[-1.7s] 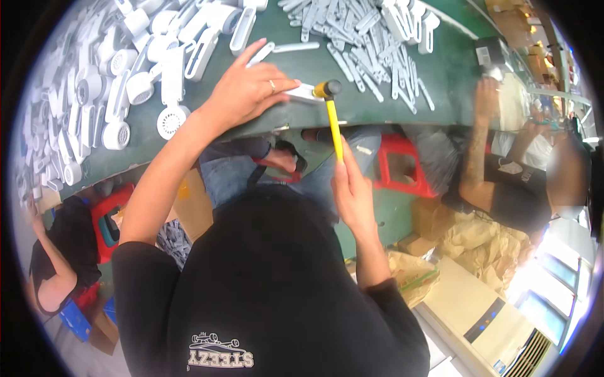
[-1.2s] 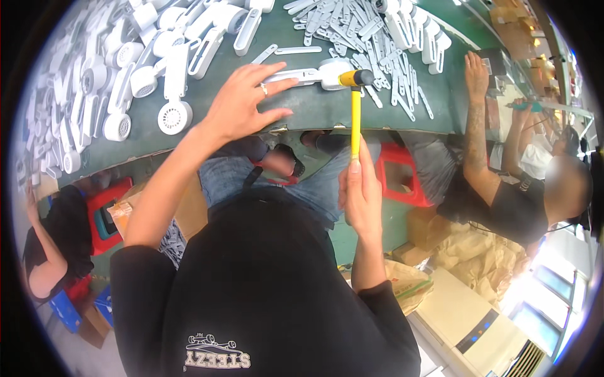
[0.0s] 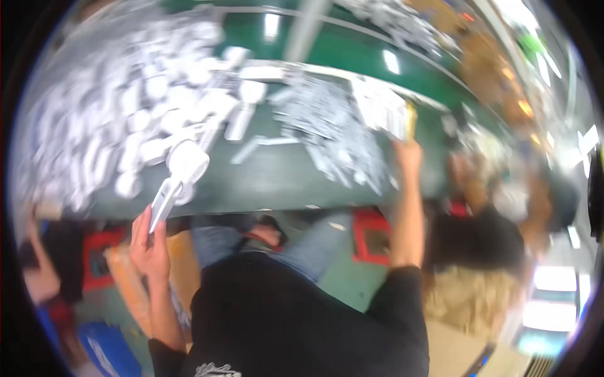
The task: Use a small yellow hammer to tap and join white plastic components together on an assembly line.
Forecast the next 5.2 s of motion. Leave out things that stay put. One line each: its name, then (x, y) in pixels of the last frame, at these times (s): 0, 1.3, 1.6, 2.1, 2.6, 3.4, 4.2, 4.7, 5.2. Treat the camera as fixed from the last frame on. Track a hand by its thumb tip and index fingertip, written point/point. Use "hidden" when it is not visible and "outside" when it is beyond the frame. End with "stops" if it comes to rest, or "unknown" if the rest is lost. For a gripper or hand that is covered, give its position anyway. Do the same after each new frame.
small yellow hammer: (411, 124) (295, 174) (336, 164) (333, 160) (329, 156) (281, 171) (306, 166) (311, 195) (332, 198)
white handheld fan body: (399, 121) (258, 188) (258, 187) (258, 187) (258, 187) (253, 188) (272, 179) (278, 174) (284, 189)
gray plastic cover strip: hidden hidden hidden (277, 115) (279, 157) (266, 190) (283, 180) (287, 174) (289, 194)
left hand: (158, 225)/(149, 211) (52, 183)/(50, 179) (141, 162)/(138, 143) (274, 125)/(273, 120) (260, 146)/(258, 150) (256, 194)/(256, 174) (265, 188)/(276, 180) (273, 177)/(284, 171) (273, 183)/(287, 178)
right hand: (389, 139)/(396, 141) (298, 201)/(301, 188) (314, 191)/(316, 176) (314, 181)/(313, 171) (310, 181)/(307, 170) (283, 194)/(280, 189) (292, 196)/(294, 188) (314, 225)/(319, 205) (324, 235)/(329, 212)

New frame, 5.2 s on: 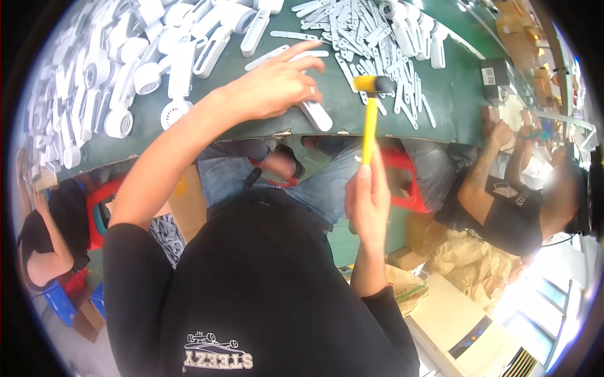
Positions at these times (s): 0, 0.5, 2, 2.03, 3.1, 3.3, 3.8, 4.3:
small yellow hammer: (370, 124) (351, 114) (490, 84) (489, 80) (330, 84) (328, 80) (371, 75) (355, 90)
white handheld fan body: (310, 107) (306, 83) (57, 118) (48, 134) hidden hidden hidden hidden
white handheld fan body: hidden hidden (476, 77) (473, 70) (283, 96) (280, 97) (269, 97) (269, 97)
gray plastic cover strip: (315, 114) (292, 88) hidden hidden hidden hidden hidden hidden
gray plastic cover strip: hidden hidden hidden hidden hidden hidden (300, 33) (302, 110)
left hand: (295, 99)/(313, 94) (278, 107)/(285, 92) (67, 154)/(61, 154) (55, 161)/(50, 162) unknown
right hand: (358, 169)/(365, 141) (350, 170)/(357, 138) (458, 82)/(458, 89) (461, 83)/(462, 89) (327, 127)/(335, 115) (325, 119)/(330, 104) (344, 101)/(343, 91) (314, 121)/(313, 109)

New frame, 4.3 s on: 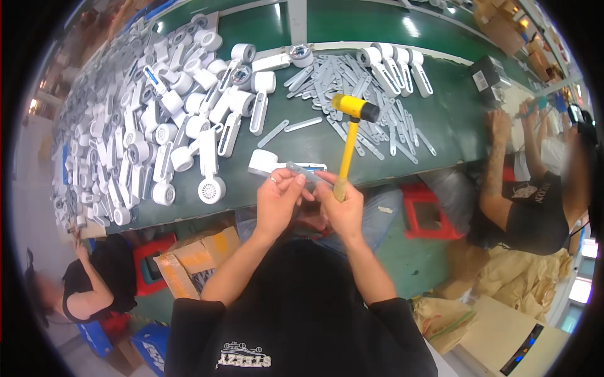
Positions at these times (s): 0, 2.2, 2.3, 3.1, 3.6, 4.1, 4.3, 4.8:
small yellow hammer: (348, 149) (349, 143) (352, 148) (346, 190) (358, 173) (363, 174) (366, 174) (338, 177)
white handheld fan body: (280, 167) (299, 165) (299, 166) (308, 167) (325, 157) (330, 152) stops
gray plastic cover strip: (308, 175) (312, 168) (312, 168) (314, 169) (313, 162) (318, 154) (319, 153) (313, 155)
left hand: (302, 175)/(300, 175) (297, 174)/(311, 168) (296, 174)/(310, 168) (298, 172)/(311, 162) (309, 176)/(313, 151) (311, 165)/(312, 147) (310, 168)/(308, 139) (310, 163)/(292, 123)
right hand: (319, 183)/(318, 172) (334, 175)/(336, 167) (339, 179)/(341, 168) (353, 223)/(356, 201) (360, 216)/(363, 195) (361, 223)/(368, 198) (358, 220)/(366, 196) (345, 221)/(352, 196)

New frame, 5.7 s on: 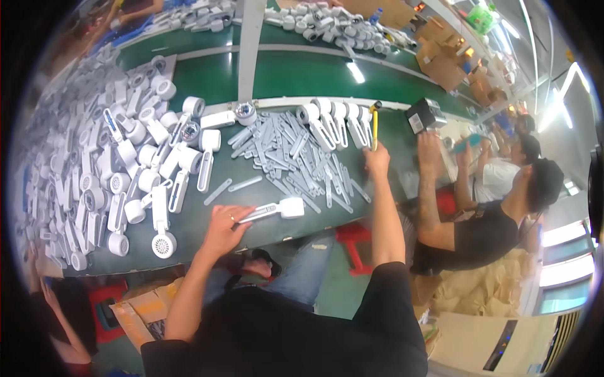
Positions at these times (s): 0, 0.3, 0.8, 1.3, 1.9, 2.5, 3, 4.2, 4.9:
small yellow hammer: (376, 128) (432, 136) (292, 190) (288, 198) (317, 185) (307, 187) (284, 180) (269, 183) (289, 222)
white handheld fan body: (271, 210) (231, 205) (35, 177) (59, 153) hidden hidden hidden hidden hidden
white handheld fan body: (366, 126) (404, 132) (254, 205) (253, 219) (237, 221) (237, 221) (238, 216) (241, 218) (248, 216)
gray plastic cover strip: (260, 213) (220, 216) hidden hidden hidden hidden hidden hidden hidden
gray plastic cover strip: hidden hidden hidden hidden hidden (274, 202) (252, 217) stops
left hand: (249, 224)/(253, 208) (205, 236)/(200, 223) (38, 187)/(32, 189) (63, 158)/(60, 149) (248, 186)/(248, 172) (257, 199)/(259, 197) (233, 225)/(232, 196) (239, 222)/(242, 207) (239, 223)/(251, 216)
right hand: (369, 145)/(374, 142) (410, 158)/(415, 159) (281, 221)/(282, 210) (288, 230)/(289, 216) (293, 207)/(291, 199) (291, 207)/(292, 197) (272, 216)/(269, 214) (263, 216)/(263, 211) (299, 254)/(299, 232)

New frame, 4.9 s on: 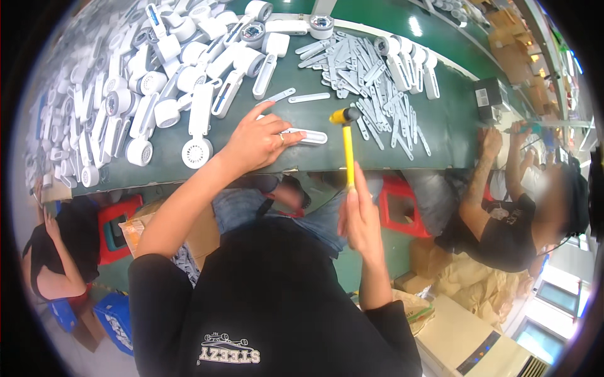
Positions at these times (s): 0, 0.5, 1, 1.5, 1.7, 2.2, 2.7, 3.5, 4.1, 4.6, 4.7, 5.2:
small yellow hammer: (348, 151) (333, 169) (368, 164) (347, 158) (341, 158) (332, 159) (464, 118) (331, 121) (359, 112) (380, 116) stops
white handheld fan body: (296, 136) (297, 137) (331, 131) (326, 132) (324, 131) (324, 135) (314, 138) (54, 99) hidden hidden hidden hidden
white handheld fan body: hidden hidden hidden hidden hidden (449, 110) (451, 114) (286, 140) (280, 137) stops
gray plastic cover strip: (308, 137) (306, 139) (321, 138) (314, 137) (312, 136) (305, 140) (303, 141) hidden hidden hidden hidden hidden
left hand: (288, 141)/(305, 136) (289, 141)/(304, 135) (311, 152)/(324, 138) (298, 147)/(306, 136) (299, 146)/(305, 135) (300, 151)/(293, 111) (290, 153)/(294, 136) (54, 107)/(49, 114) (120, 63)/(126, 73) (308, 45)/(297, 43) (305, 49)/(298, 44) (304, 56)/(298, 53)
right hand: (353, 190)/(355, 165) (337, 209)/(343, 182) (364, 205)/(370, 180) (344, 204)/(353, 176) (342, 204)/(351, 177) (334, 200)/(351, 170) (449, 130)/(452, 135) (323, 153)/(325, 142) (332, 140)/(333, 128) (350, 132)/(348, 126) stops

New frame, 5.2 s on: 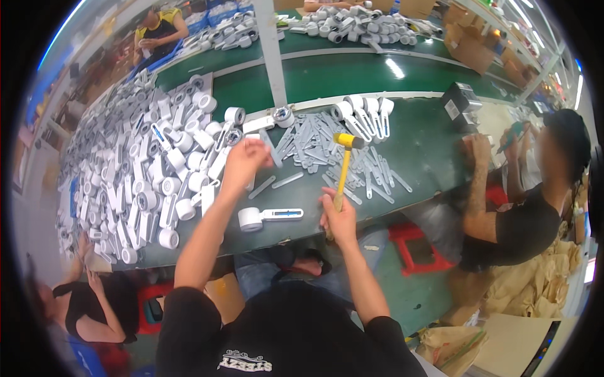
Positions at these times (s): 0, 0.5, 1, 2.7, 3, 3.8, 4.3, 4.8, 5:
small yellow hammer: (343, 172) (337, 180) (313, 206) (319, 225) (314, 228) (343, 220) (313, 220) (317, 220) (318, 227)
white handheld fan body: (269, 216) (271, 213) (265, 215) (279, 212) (278, 212) (297, 207) (291, 204) stops
gray plastic cover strip: (270, 148) (320, 198) (285, 233) (289, 211) (287, 212) (290, 223) (284, 210) stops
left hand: (267, 147)/(264, 146) (272, 225)/(266, 205) (283, 237)/(278, 223) (278, 218)/(283, 210) (278, 218)/(283, 211) (291, 226)/(301, 219) (280, 223)/(282, 213) (280, 222)/(281, 212) (281, 223)/(277, 208)
right hand: (323, 199)/(322, 192) (324, 211)/(324, 218) (300, 235)/(299, 231) (329, 259)/(332, 236) (327, 262)/(330, 239) (346, 255)/(349, 233) (326, 259)/(330, 236) (323, 259)/(329, 235) (322, 264)/(326, 238)

